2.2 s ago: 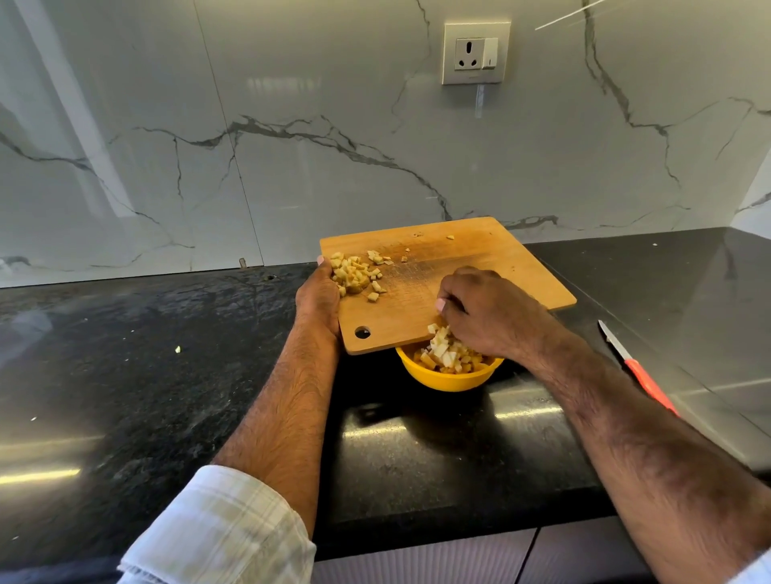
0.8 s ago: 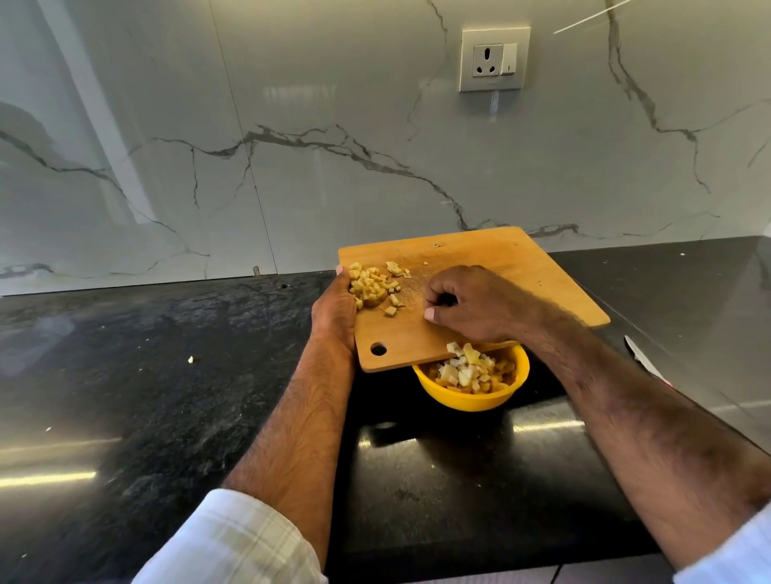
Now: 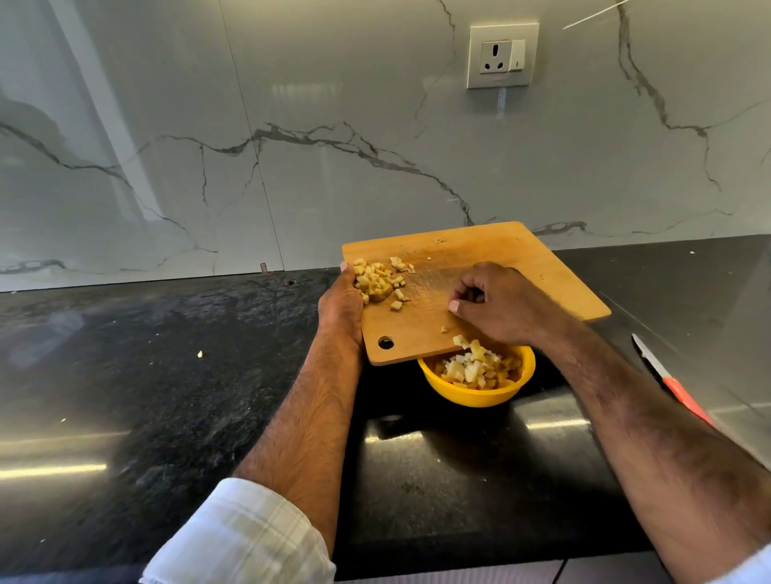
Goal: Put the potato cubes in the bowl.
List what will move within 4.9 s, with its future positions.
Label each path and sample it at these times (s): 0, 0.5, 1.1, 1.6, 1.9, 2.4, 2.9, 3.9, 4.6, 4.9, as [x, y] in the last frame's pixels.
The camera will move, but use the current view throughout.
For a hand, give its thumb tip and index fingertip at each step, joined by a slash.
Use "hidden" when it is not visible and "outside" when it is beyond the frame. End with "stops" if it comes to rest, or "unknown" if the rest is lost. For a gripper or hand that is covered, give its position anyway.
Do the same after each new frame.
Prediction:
wooden cutting board: [464, 288] [465, 288] [474, 287] [474, 288] [476, 289] [471, 288] [476, 288] [480, 289] [481, 290] [463, 285]
pile of potato cubes: [378, 279] [379, 282] [381, 276] [399, 277] [428, 290] [469, 331] [475, 363] stops
right hand: [451, 303]/[454, 305] [445, 331]/[450, 332] [372, 307]/[365, 252] [391, 288]/[383, 275] [417, 299]/[412, 291] [452, 337]/[447, 324] [406, 298]/[405, 249] [377, 282]/[373, 269] [446, 326]/[443, 325] [454, 346]/[450, 343]

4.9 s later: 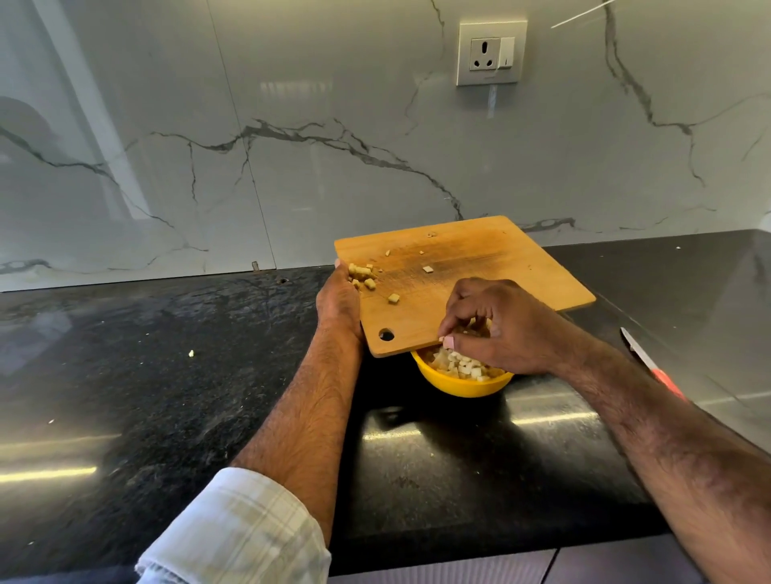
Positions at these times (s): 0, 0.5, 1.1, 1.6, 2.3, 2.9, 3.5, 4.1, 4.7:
right hand: [446, 341]/[442, 338] [422, 246]/[421, 233] [378, 264]/[380, 236] [398, 293]/[399, 294] [431, 312]/[426, 284] [357, 285]/[357, 238] [358, 267]/[361, 233] [364, 260]/[361, 247] [355, 259]/[352, 254]

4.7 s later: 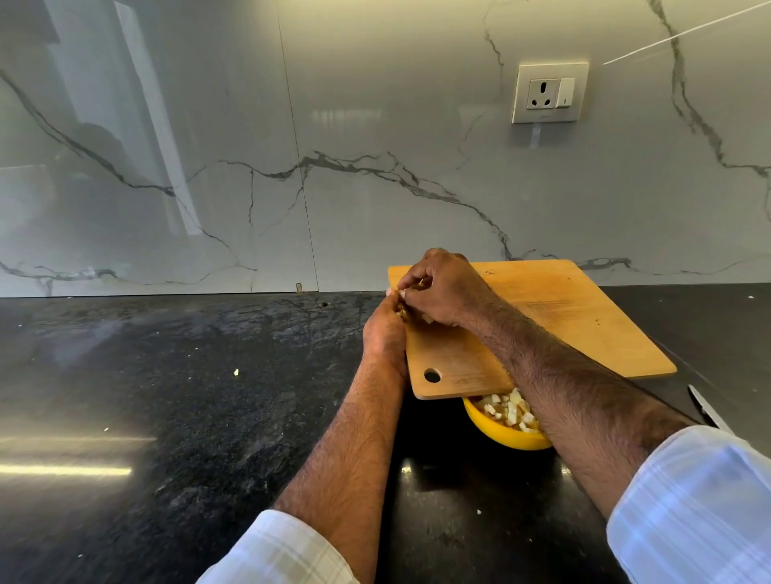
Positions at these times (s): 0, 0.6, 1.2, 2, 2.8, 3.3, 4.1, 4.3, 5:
wooden cutting board: [518, 324] [522, 322] [512, 322] [515, 322] [510, 321] [517, 323] [523, 329] [523, 328] [503, 309]
left hand: [399, 291]/[416, 304] [405, 295]/[423, 311] [402, 294]/[421, 310] [404, 294]/[419, 311] [402, 293]/[421, 309] [415, 284]/[429, 307] [411, 302]/[435, 309] [412, 301]/[431, 310] [399, 296]/[412, 304]
right hand: [403, 292]/[400, 286] [444, 327]/[430, 330] [523, 384]/[501, 383] [491, 372]/[457, 369] [548, 406]/[523, 392] [496, 325]/[482, 319] [434, 324]/[438, 324] [468, 351]/[470, 349] [510, 364]/[509, 364]

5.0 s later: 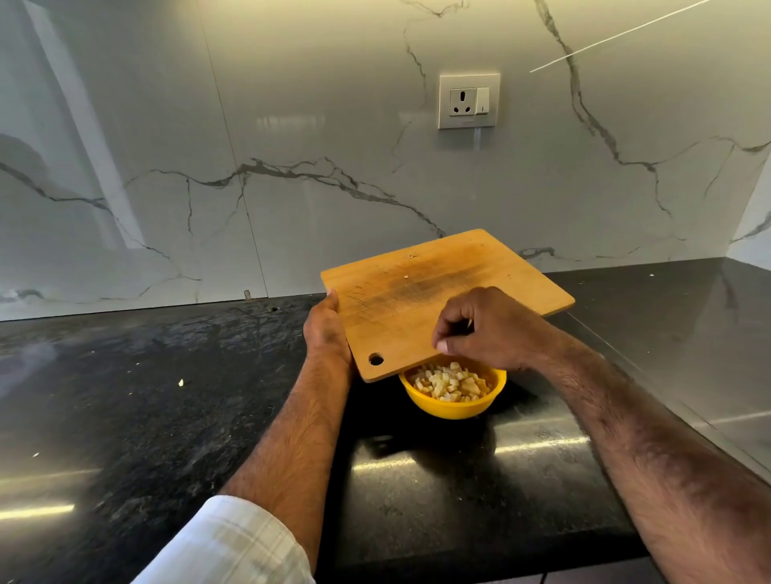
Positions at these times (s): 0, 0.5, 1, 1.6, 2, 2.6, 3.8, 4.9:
wooden cutting board: [437, 299] [441, 303] [421, 299] [452, 314] [448, 315] [445, 313] [433, 316] [390, 308]
left hand: [341, 294]/[354, 301] [341, 290]/[354, 300] [329, 294]/[337, 300] [348, 289]/[359, 301] [343, 293]/[353, 305] [339, 288]/[349, 302] [327, 291]/[338, 304] [282, 297]/[297, 304]
right hand: [439, 346]/[438, 346] [415, 289]/[406, 284] [447, 374]/[432, 370] [423, 274]/[418, 264] [421, 283]/[421, 273] [412, 273]/[422, 257] [462, 283]/[456, 258] [461, 332]/[445, 332]

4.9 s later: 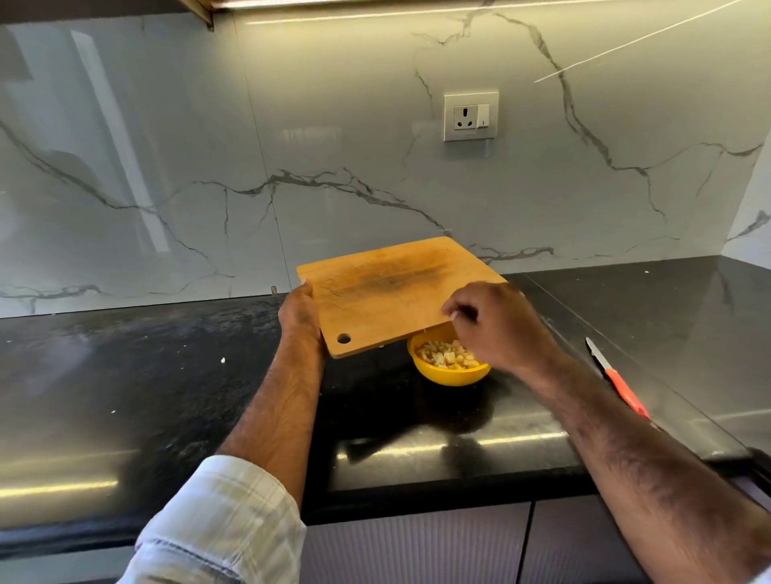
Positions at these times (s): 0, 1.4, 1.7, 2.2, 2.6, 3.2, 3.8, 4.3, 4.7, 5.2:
wooden cutting board: [399, 291] [361, 330] [370, 347] [380, 355] stops
yellow bowl: [452, 356] [523, 338] [527, 328] [517, 324] [517, 323] [531, 320] [533, 295] stops
red-handled knife: [618, 379] [618, 379] [618, 379] [618, 379] [618, 379] [618, 379] [618, 379] [618, 379] [616, 379] [592, 372]
pile of potato cubes: [449, 354] [520, 337] [522, 326] [512, 321] [512, 322] [526, 318] [528, 294] stops
left hand: [309, 285]/[321, 292] [268, 314]/[270, 330] [281, 322]/[282, 339] [298, 333]/[288, 341] [298, 336]/[286, 344] [395, 300]/[386, 309] [503, 294]/[498, 294] [504, 303]/[501, 306] [540, 330]/[534, 337] [515, 332]/[512, 336]
right hand: [457, 311]/[444, 312] [561, 330]/[575, 320] [564, 326]/[579, 320] [551, 323]/[569, 320] [551, 322]/[569, 317] [563, 319]/[576, 322] [566, 293]/[572, 293] [579, 306]/[590, 315] [616, 376]/[627, 380] [592, 376]/[599, 379]

